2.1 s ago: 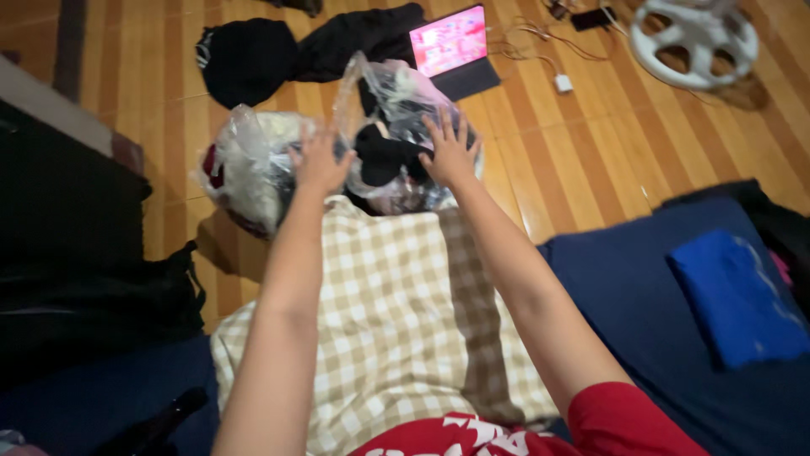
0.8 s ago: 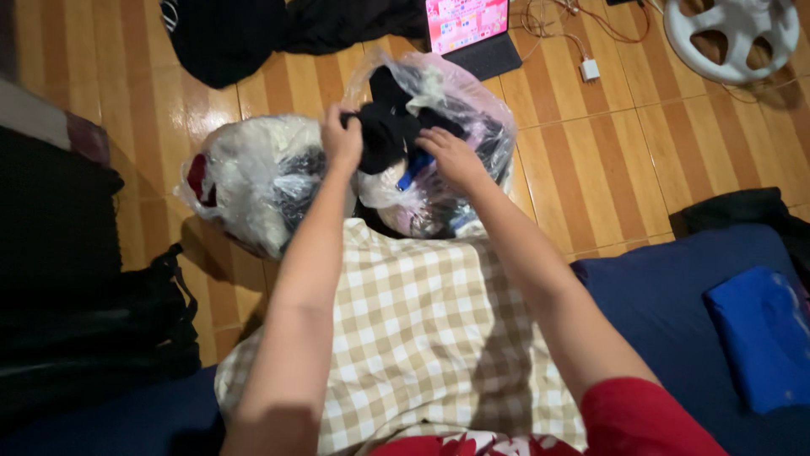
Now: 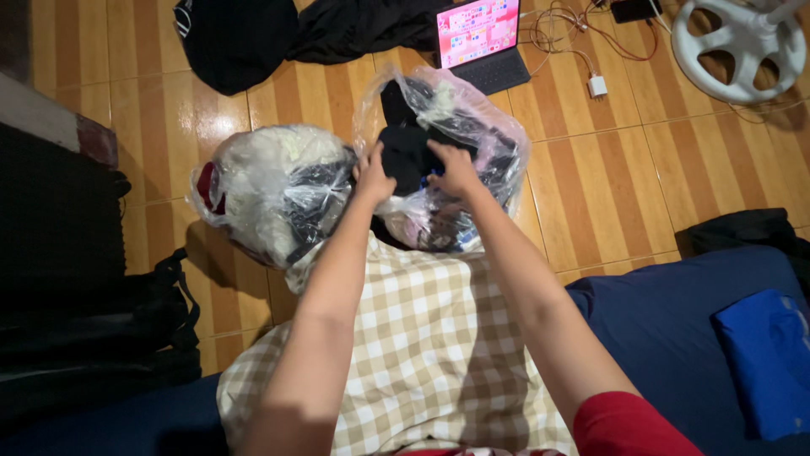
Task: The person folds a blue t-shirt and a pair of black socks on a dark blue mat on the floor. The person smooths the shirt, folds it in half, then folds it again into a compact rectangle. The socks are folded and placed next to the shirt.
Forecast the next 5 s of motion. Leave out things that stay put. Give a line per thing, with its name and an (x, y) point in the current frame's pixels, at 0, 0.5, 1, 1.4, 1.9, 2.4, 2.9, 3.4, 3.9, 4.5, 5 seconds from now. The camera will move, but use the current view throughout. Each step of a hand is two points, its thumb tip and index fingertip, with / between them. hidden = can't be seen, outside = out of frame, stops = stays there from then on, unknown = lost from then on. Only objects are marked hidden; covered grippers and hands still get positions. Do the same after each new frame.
black sock: (400, 162) (422, 169) (624, 315) (587, 332) (652, 350) (607, 336) (635, 327) (644, 322) (641, 318) (632, 316) (638, 332)
black sock: (428, 147) (474, 142) outside (808, 436) outside stops
left hand: (394, 178)/(382, 144) (411, 136)/(398, 128) (620, 274)/(614, 260) (570, 312)/(591, 291) (593, 314)/(587, 306) (580, 298)/(578, 303) (609, 299)/(607, 299) (620, 302)/(618, 291) (614, 276)/(618, 285) (593, 285)/(601, 281) (620, 304)/(618, 299)
right hand: (429, 176)/(430, 138) (499, 138)/(492, 139) (763, 298)/(763, 293) (640, 334)/(645, 323) (701, 349)/(692, 339) (629, 331)/(635, 339) (639, 317)/(633, 316) (657, 315)/(638, 312) (628, 313)/(632, 310) (625, 310)/(633, 305) (648, 321)/(648, 311)

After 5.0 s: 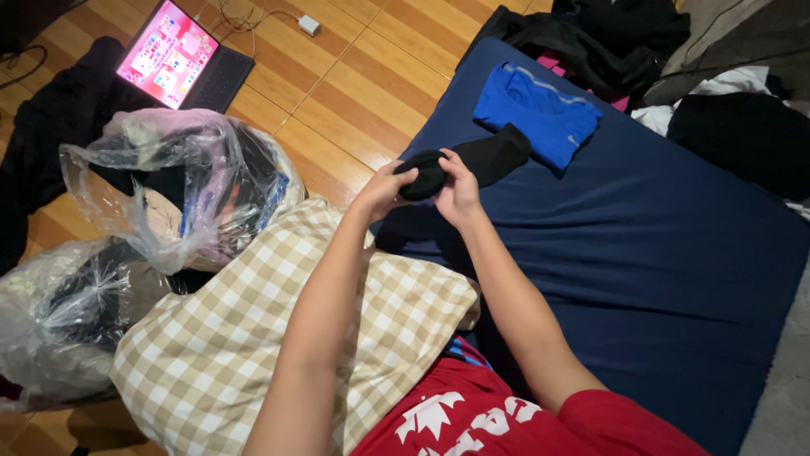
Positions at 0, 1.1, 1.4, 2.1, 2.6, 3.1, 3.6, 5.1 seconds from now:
black sock: (421, 175) (421, 154) (426, 154) (435, 157) (434, 155) (452, 179) (450, 200) (450, 190)
left hand: (414, 164)/(418, 161) (407, 151)/(389, 141) (421, 149)/(395, 141) (422, 144)/(424, 149) (392, 144)/(408, 156) (412, 173)/(406, 159) (401, 201)/(403, 192) (397, 167)/(388, 167)
right hand: (444, 158)/(441, 151) (454, 138)/(447, 147) (446, 141)/(448, 139) (450, 148)/(451, 140) (476, 134)/(458, 127) (491, 155)/(496, 150) (491, 185)/(499, 184) (500, 188)/(500, 179)

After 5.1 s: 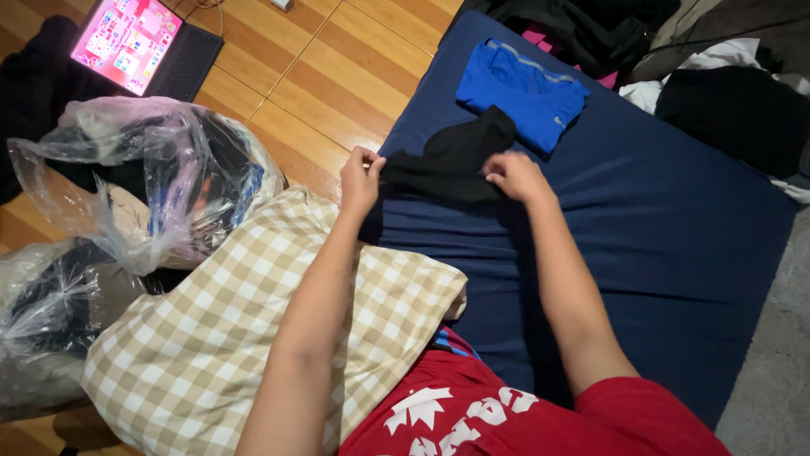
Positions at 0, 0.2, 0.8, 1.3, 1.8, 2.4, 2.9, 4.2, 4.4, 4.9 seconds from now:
black sock: (437, 182) (422, 179) (423, 197) stops
black sock: (470, 141) (470, 141) (467, 141) (404, 149) (405, 153) (395, 164) (396, 168) (400, 159) (398, 157) (398, 146)
left hand: (382, 159)/(373, 160) (389, 162)/(378, 159) (390, 164)/(386, 150) (392, 133)/(401, 134) (406, 148)/(410, 141) (395, 151)/(392, 146) (389, 147)/(397, 144) (393, 143)/(397, 142) (389, 135)/(404, 133) (390, 130)/(388, 121)
right hand: (487, 178)/(488, 169) (440, 161)/(440, 150) (453, 150)/(456, 143) (427, 140)/(430, 130) (417, 139)/(419, 138) (412, 155)/(414, 147) (423, 145)/(417, 145) (434, 139)/(420, 134) (428, 141)/(424, 134) (420, 142)/(427, 126)

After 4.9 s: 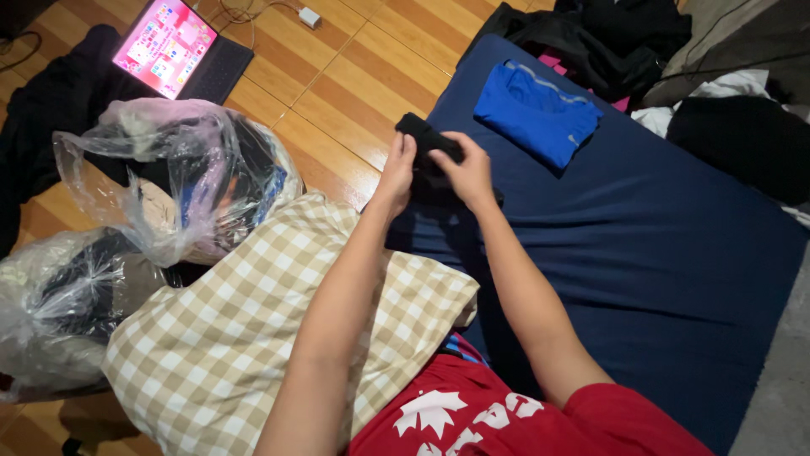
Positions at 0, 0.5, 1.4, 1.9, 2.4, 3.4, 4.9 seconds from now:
black sock: (428, 141) (432, 143) (439, 180) (432, 156) (437, 189) (448, 178) (425, 189)
left hand: (407, 138)/(405, 129) (380, 137)/(370, 150) (393, 186)/(388, 178) (378, 144)/(374, 154) (387, 161)/(385, 161) (398, 169)/(389, 165) (401, 186)/(391, 172)
right hand: (436, 150)/(443, 135) (498, 139)/(499, 140) (499, 178)/(496, 164) (484, 157)/(482, 152) (481, 177)/(481, 173) (500, 163)/(497, 165) (419, 177)/(417, 162)

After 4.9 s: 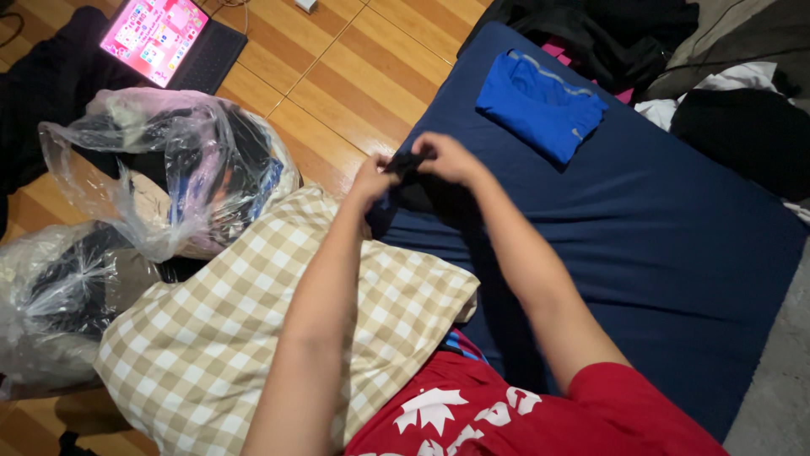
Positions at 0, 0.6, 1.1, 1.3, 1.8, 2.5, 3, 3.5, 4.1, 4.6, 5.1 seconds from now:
black sock: (433, 190) (459, 166) (445, 183) (444, 181) (446, 170) (470, 86) (456, 143) (461, 131) (454, 143) (443, 167) (441, 169)
black sock: (425, 180) (463, 157) (445, 176) (443, 173) (445, 164) (468, 80) (455, 138) (457, 129) (450, 141) (441, 164) (438, 168)
left hand: (401, 176)/(390, 162) (417, 165)/(429, 155) (406, 181)/(399, 173) (408, 178)/(402, 173) (415, 183)/(411, 166) (438, 154)/(435, 122) (444, 200)/(440, 191) (444, 184)/(441, 165) (438, 169)/(432, 163) (434, 175)/(428, 173) (432, 176)/(420, 163)
right hand: (419, 167)/(417, 152) (457, 194)/(452, 181) (482, 161)/(487, 142) (482, 160)/(488, 151) (473, 151)/(487, 137) (464, 136)/(459, 122) (452, 200)/(455, 181) (456, 180)/(455, 168) (452, 175)/(451, 165) (442, 196)/(446, 178) (447, 174)/(451, 167)

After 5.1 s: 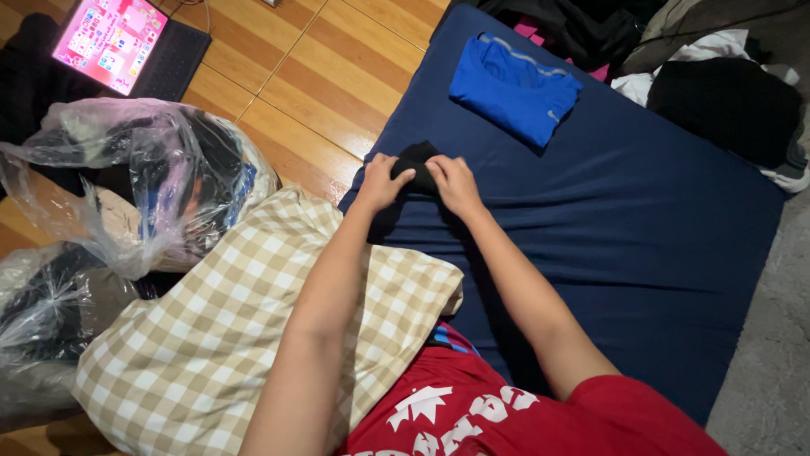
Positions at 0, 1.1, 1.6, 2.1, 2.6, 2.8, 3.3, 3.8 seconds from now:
black sock: (418, 167) (406, 141) (409, 140) (405, 151) (398, 160) (391, 149) (388, 131) (394, 146)
black sock: (418, 165) (406, 141) (409, 140) (405, 151) (398, 160) (391, 149) (388, 131) (394, 146)
left hand: (413, 174)/(400, 161) (413, 160)/(393, 138) (406, 153)/(396, 130) (382, 152)/(386, 145) (376, 150)/(393, 141) (364, 137)/(383, 125) (370, 126)/(385, 115) (364, 142)/(376, 135)
right hand: (426, 170)/(431, 163) (412, 146)/(418, 145) (408, 149)/(418, 151) (429, 131)/(421, 134) (423, 136)/(402, 138) (420, 133)/(398, 134) (412, 138)/(397, 139) (433, 136)/(405, 134)

